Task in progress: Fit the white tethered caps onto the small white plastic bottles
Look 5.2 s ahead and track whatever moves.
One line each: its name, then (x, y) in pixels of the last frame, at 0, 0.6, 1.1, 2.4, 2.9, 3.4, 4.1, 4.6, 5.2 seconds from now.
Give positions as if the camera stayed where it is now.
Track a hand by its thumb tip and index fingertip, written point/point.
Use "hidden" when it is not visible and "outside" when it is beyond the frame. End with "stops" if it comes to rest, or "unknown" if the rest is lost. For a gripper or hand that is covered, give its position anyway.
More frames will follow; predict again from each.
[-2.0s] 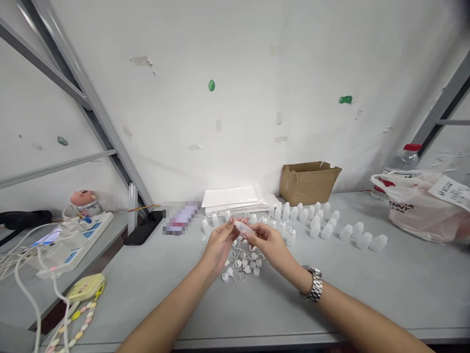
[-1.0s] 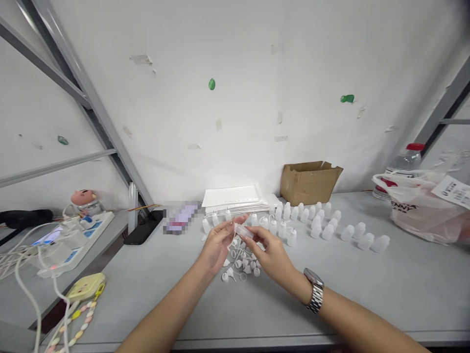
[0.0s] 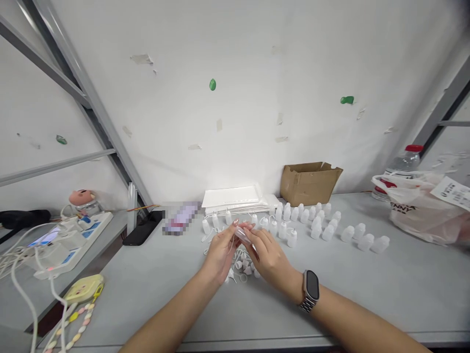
small white plastic bottle: (244, 235) (242, 233) (245, 235) (252, 223) (250, 224) (244, 232) stops
left hand: (238, 222)/(247, 224) (234, 220)/(244, 217) (239, 224)/(244, 215) (244, 234)/(246, 236) (236, 223)/(238, 224) (230, 217)/(231, 218) (235, 222)/(237, 220) stops
right hand: (249, 243)/(239, 233) (247, 241)/(238, 231) (247, 241)/(241, 233) (254, 227)/(253, 225) (251, 228)/(249, 228) (246, 234)/(243, 238) (246, 241)/(243, 235) (247, 231)/(246, 238) (245, 234)/(248, 241)

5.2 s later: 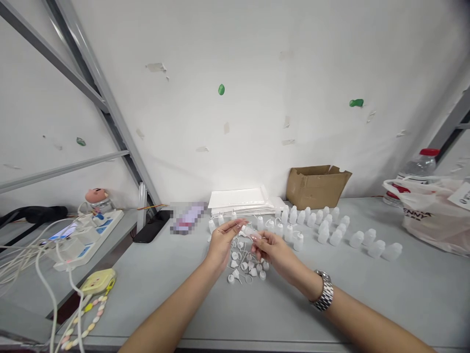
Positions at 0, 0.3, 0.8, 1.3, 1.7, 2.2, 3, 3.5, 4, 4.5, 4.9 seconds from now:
small white plastic bottle: (251, 233) (252, 233) (251, 234) (251, 234) (252, 242) (259, 223) (256, 230) (255, 232) stops
white tethered cap: (245, 230) (244, 230) (244, 230) (245, 231) (247, 234) (257, 220) (248, 227) stops
left hand: (244, 224)/(243, 221) (243, 224)/(243, 221) (243, 225)/(242, 221) (243, 225)/(242, 221) (247, 227)/(247, 223) (233, 216)/(244, 217) (235, 219)/(239, 218) (238, 220)/(243, 222) (241, 223)/(247, 224) (234, 217)/(241, 218) (241, 224)/(245, 224)
right hand: (252, 235)/(254, 243) (256, 225)/(252, 244) (251, 233)/(253, 238) (251, 233)/(251, 239) (253, 242)/(257, 247) (265, 221)/(263, 222) (257, 232)/(255, 229) (256, 233)/(254, 233) (256, 239)/(253, 237) (258, 233)/(256, 234) (257, 234)/(255, 236)

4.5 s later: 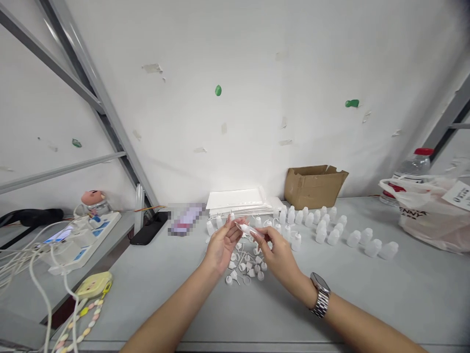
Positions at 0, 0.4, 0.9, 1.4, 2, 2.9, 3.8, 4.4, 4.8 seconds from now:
small white plastic bottle: (253, 232) (252, 234) (250, 235) (285, 255) (309, 251) stops
small white plastic bottle: (333, 236) (333, 236) (333, 236) (333, 236) (333, 236) (345, 230) (252, 233) stops
white tethered cap: (245, 228) (244, 230) (243, 231) (284, 250) (312, 244) stops
white tethered cap: hidden hidden hidden hidden hidden (235, 236) (241, 231) stops
left hand: (232, 218)/(238, 219) (239, 225)/(243, 224) (237, 221)/(243, 223) (238, 227)/(236, 223) (241, 245)/(244, 243) (239, 235)/(239, 235) (238, 225)/(234, 232) (240, 225)/(238, 230) (244, 226)/(239, 212)
right hand: (255, 233)/(253, 235) (255, 234)/(253, 237) (252, 231)/(255, 243) (283, 261)/(290, 267) (326, 255)/(324, 243) (335, 229)/(342, 230) (252, 236)/(253, 239) stops

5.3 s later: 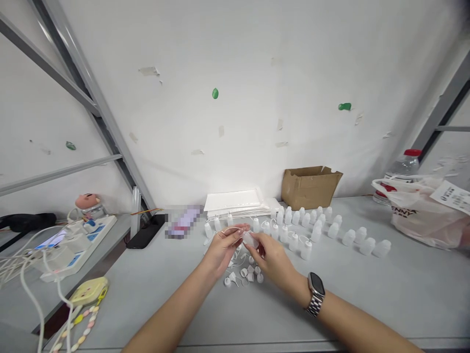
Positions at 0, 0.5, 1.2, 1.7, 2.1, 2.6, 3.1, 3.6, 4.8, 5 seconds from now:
right hand: (250, 245)/(248, 240) (250, 243)/(248, 239) (252, 243)/(249, 242) (253, 245)/(248, 241) (249, 241)/(249, 243) (248, 245)/(249, 248) (250, 246)/(249, 245) (248, 234)/(250, 251) (245, 240)/(248, 245) (247, 239)/(249, 249)

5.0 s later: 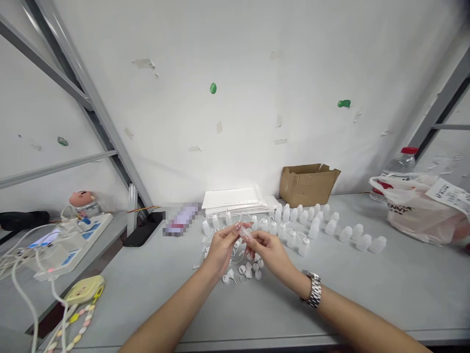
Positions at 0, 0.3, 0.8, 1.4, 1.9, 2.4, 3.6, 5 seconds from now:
left hand: (241, 224)/(248, 228) (243, 226)/(250, 229) (241, 225)/(250, 225) (238, 224)/(248, 224) (245, 229)/(252, 230) (247, 233)/(251, 228) (240, 225)/(246, 226) (236, 222)/(245, 219)

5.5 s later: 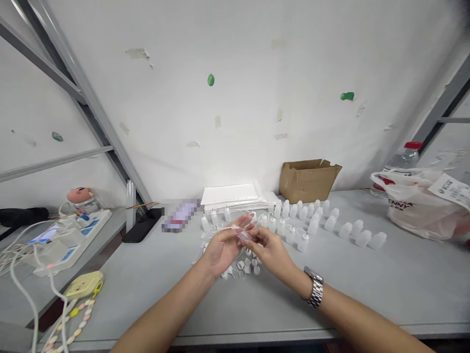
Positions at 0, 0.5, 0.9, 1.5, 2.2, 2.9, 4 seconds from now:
small white plastic bottle: (246, 236) (242, 232) (244, 233) (244, 231) (245, 222) (251, 221) (244, 232)
left hand: (242, 229)/(247, 215) (235, 220)/(241, 217) (238, 225)/(240, 212) (238, 223)/(244, 215) (231, 213)/(240, 215) (240, 239)/(236, 238) (236, 222)/(234, 218)
right hand: (243, 240)/(246, 241) (242, 237)/(245, 240) (243, 237)/(246, 241) (245, 234)/(246, 238) (252, 226)/(252, 235) (254, 223)/(255, 232) (244, 237)/(248, 239)

